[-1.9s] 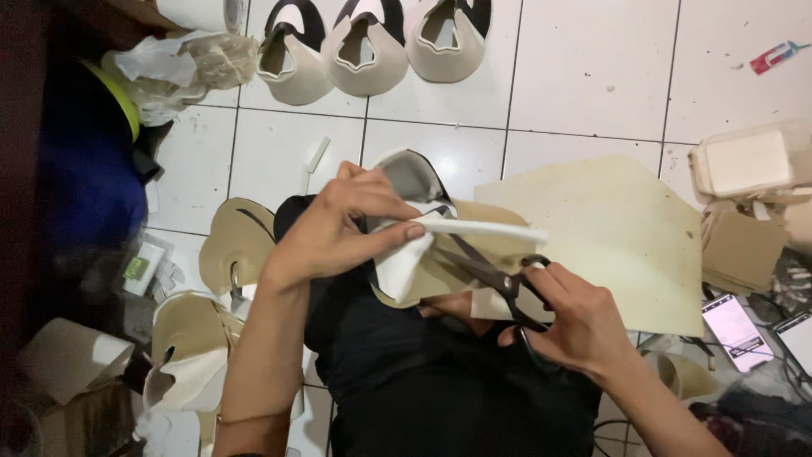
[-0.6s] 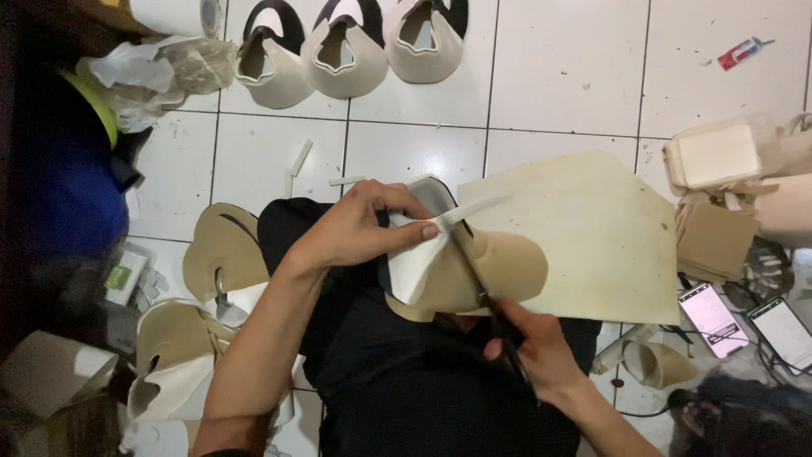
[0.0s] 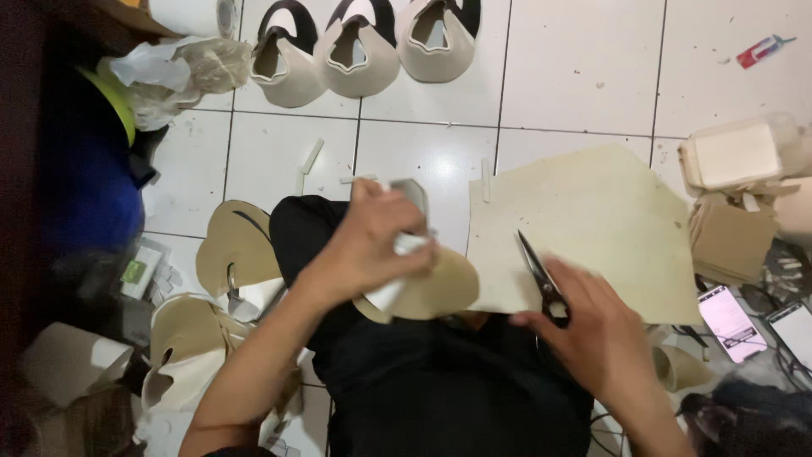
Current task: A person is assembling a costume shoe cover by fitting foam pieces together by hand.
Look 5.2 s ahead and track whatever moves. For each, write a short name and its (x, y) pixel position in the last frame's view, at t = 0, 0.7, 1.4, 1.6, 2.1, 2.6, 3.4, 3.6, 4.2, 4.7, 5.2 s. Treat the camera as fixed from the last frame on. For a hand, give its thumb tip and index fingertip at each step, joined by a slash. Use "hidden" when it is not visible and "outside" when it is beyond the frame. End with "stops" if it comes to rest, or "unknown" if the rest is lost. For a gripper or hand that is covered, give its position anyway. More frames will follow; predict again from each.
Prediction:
cream and black shoe upper: (421, 269) (495, 245) (442, 237) (424, 283) (454, 258) (464, 265) (474, 298) (493, 264) (441, 211) (498, 71) (515, 73)
black scissors: (546, 284) (593, 320) stops
left hand: (434, 253)/(412, 251) (430, 277)/(431, 208) (415, 254)/(417, 196) (412, 224)/(431, 232) (401, 213)/(417, 186) (396, 226)/(423, 198) (413, 259)/(447, 236) (404, 275)/(422, 261) (420, 212)/(436, 203) (369, 222)/(387, 212) (273, 270)/(273, 260)
right hand: (515, 331)/(545, 280) (530, 225)/(507, 214) (473, 295)/(470, 259) (531, 271)/(495, 294) (467, 272)/(475, 238) (550, 229)/(527, 233) (582, 260)/(527, 262) (583, 255)/(577, 259) (527, 262)/(555, 229) (527, 59)/(548, 69) (508, 119)/(514, 96)

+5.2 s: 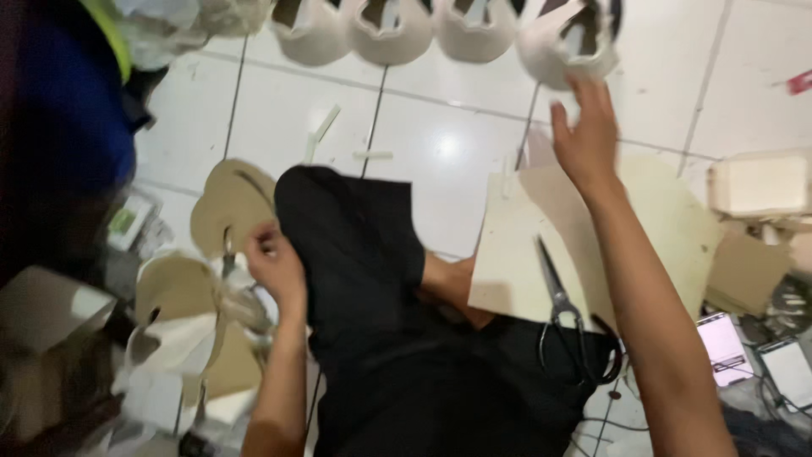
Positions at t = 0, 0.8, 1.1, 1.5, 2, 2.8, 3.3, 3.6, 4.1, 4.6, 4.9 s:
black scissors: (563, 308) (569, 308) (582, 313) (616, 343) (556, 399) (542, 362) (549, 352) (550, 347) (550, 345) stops
pale yellow foam sheet: (577, 241) (577, 241) (577, 241) (617, 251) (669, 261) (674, 258) (669, 243) (676, 239) stops
short white foam strip: (506, 178) (511, 165) (380, 140) stops
left hand: (282, 243)/(283, 234) (512, 184)/(497, 182) (415, 149)/(394, 142) (510, 266)/(499, 249) (520, 255)/(523, 235) (528, 289)/(531, 266) (517, 289)/(528, 264) (521, 289)/(525, 263) (524, 286)/(522, 262) (520, 279)/(518, 259) (515, 268)/(509, 243)
right hand: (559, 119)/(571, 94) (558, 343)/(590, 330) (561, 342)/(592, 331) (582, 360)/(593, 357) (533, 420)/(521, 426) (525, 374)/(493, 390) (527, 363)/(497, 387) (524, 359)/(507, 397) (525, 362)/(505, 393) (522, 355)/(507, 388) (516, 357)/(518, 395)

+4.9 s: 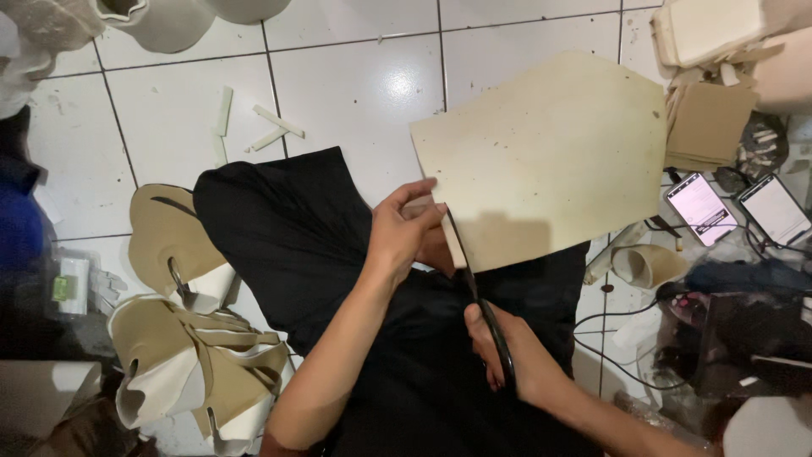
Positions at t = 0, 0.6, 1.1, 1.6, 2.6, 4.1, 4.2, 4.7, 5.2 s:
black scissors: (477, 298) (473, 275) (467, 258) (461, 245) (444, 220) (445, 214) (442, 216) (441, 219) (450, 222)
long white foam strip: (452, 239) (447, 234) (445, 227) (438, 219) (418, 205) (370, 195) (371, 196) (386, 207) (400, 214)
left hand: (446, 216)/(436, 189) (434, 197)/(430, 175) (433, 198)/(416, 167) (429, 190)/(412, 159) (418, 179)/(398, 148) (376, 149)/(360, 133) (377, 152)/(368, 140) (391, 163)/(383, 154) (403, 169)/(396, 160)
right hand: (467, 312)/(481, 346) (464, 279)/(478, 328) (446, 268)/(467, 324) (444, 253)/(469, 317) (437, 224)/(454, 283) (445, 261)/(452, 241) (433, 272)/(457, 242) (430, 276)/(460, 248) (440, 274)/(467, 251)

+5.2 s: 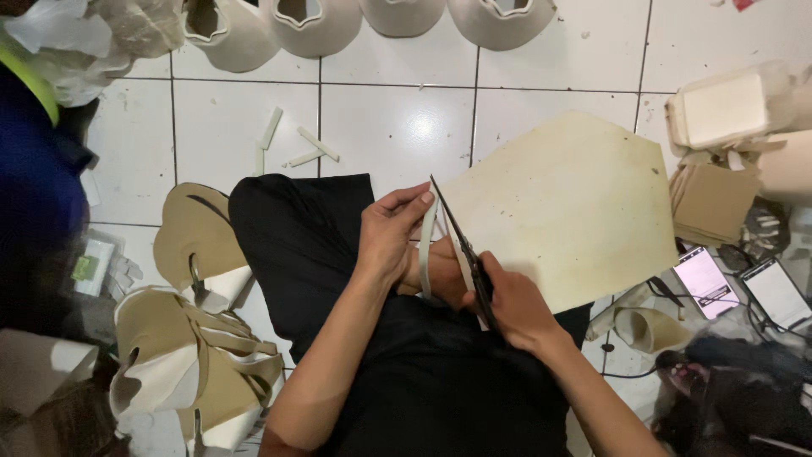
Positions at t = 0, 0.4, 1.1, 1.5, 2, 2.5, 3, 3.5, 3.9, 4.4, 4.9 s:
black scissors: (469, 255) (501, 256) (554, 262) (555, 233) stops
long white foam strip: (425, 241) (406, 240) (421, 239) (447, 229) (484, 276) (482, 288) (429, 256) (537, 202) (585, 195) (484, 288) (492, 295)
tan-lined shoe upper: (200, 244) (200, 244) (200, 244) (200, 244) (200, 244) (167, 259) (406, 306) (434, 307) (426, 244) (382, 290) (394, 292)
left hand: (435, 201)/(429, 192) (412, 195)/(405, 170) (425, 198)/(424, 172) (431, 180)/(434, 174) (233, 267)/(200, 267) (132, 290)/(128, 293) (405, 229)/(404, 254) (385, 283)/(428, 248) (428, 246)/(429, 209) (454, 324)/(457, 294) (475, 341)/(472, 313)
right hand: (454, 303)/(481, 286) (486, 277)/(497, 284) (540, 296)/(580, 296) (444, 222)/(436, 222) (488, 248)/(481, 258) (489, 266)/(486, 280) (391, 287)/(394, 246) (521, 207)/(494, 230) (576, 218)/(580, 174) (476, 311)/(484, 291) (479, 313)/(495, 303)

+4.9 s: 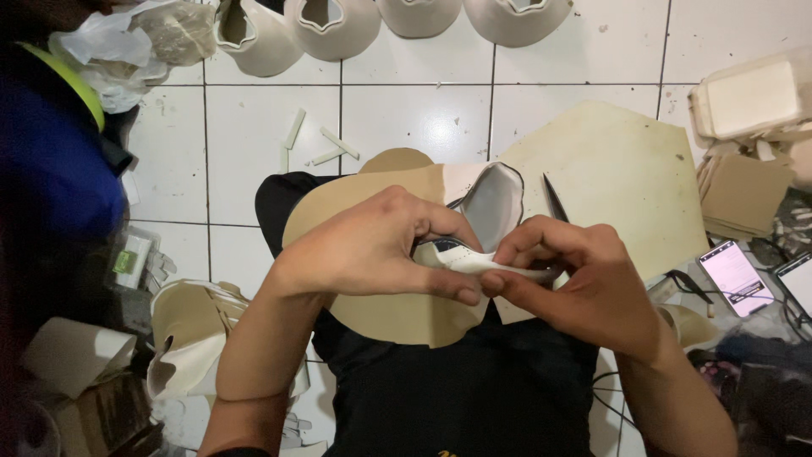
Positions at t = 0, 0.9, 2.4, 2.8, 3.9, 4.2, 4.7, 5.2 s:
long white foam strip: (501, 268) (500, 292) (527, 266) (517, 264) (532, 275) (531, 265) (523, 286) (532, 293)
tan-lined shoe upper: (406, 260) (442, 267) (449, 251) (457, 255) (472, 267) (483, 264) stops
left hand: (483, 307)/(481, 284) (468, 299)/(477, 288) (506, 288)/(505, 277) (496, 268)/(493, 264) (503, 289)/(499, 287) (507, 285)/(501, 272) (497, 294)/(506, 285) (489, 302)/(486, 303)
right hand: (490, 287)/(505, 278) (482, 315)/(505, 304) (498, 291)/(533, 281) (520, 287)/(533, 282) (508, 307)/(525, 292) (511, 284)/(529, 286) (505, 308)/(525, 306) (500, 327)/(514, 314)

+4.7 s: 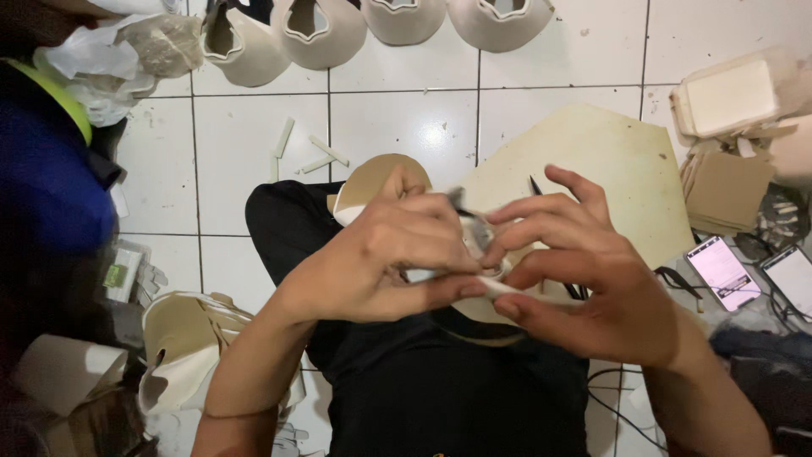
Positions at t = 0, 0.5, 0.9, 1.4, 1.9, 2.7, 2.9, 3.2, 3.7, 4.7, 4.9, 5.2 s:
black scissors: (535, 188) (535, 188) (535, 188) (535, 188) (535, 188) (555, 242) (584, 244) (506, 218) (501, 234) (555, 294) (553, 289) hidden
long white foam strip: (507, 288) (516, 295) (506, 293) (495, 269) (472, 203) (443, 108) (448, 129) (462, 153) (490, 168) (363, 158) (403, 195) (427, 204)
tan-lined shoe upper: (472, 273) (472, 272) (466, 267) (486, 267) (474, 213) (439, 129) (442, 153) (465, 165) (477, 181) (399, 198) (438, 217) (443, 231)
left hand: (481, 297)/(490, 288) (474, 306)/(472, 306) (472, 305)/(457, 300) (473, 289)/(473, 278) (466, 225)/(465, 210) (410, 142)/(405, 136) (410, 153)/(406, 145) (424, 168)/(424, 159) (441, 189)/(446, 182) (387, 164)/(371, 170) (428, 204)/(408, 202) (432, 229)/(411, 224)
right hand: (491, 310)/(510, 308) (487, 330)/(500, 316) (481, 320)/(486, 310) (486, 294)/(496, 283) (469, 227)/(477, 212) (555, 292)/(587, 274) (560, 289)/(578, 279) (493, 274)/(520, 236) (481, 303)/(511, 256) (558, 337)/(579, 310) (533, 325)/(566, 308) (459, 199)/(455, 198)

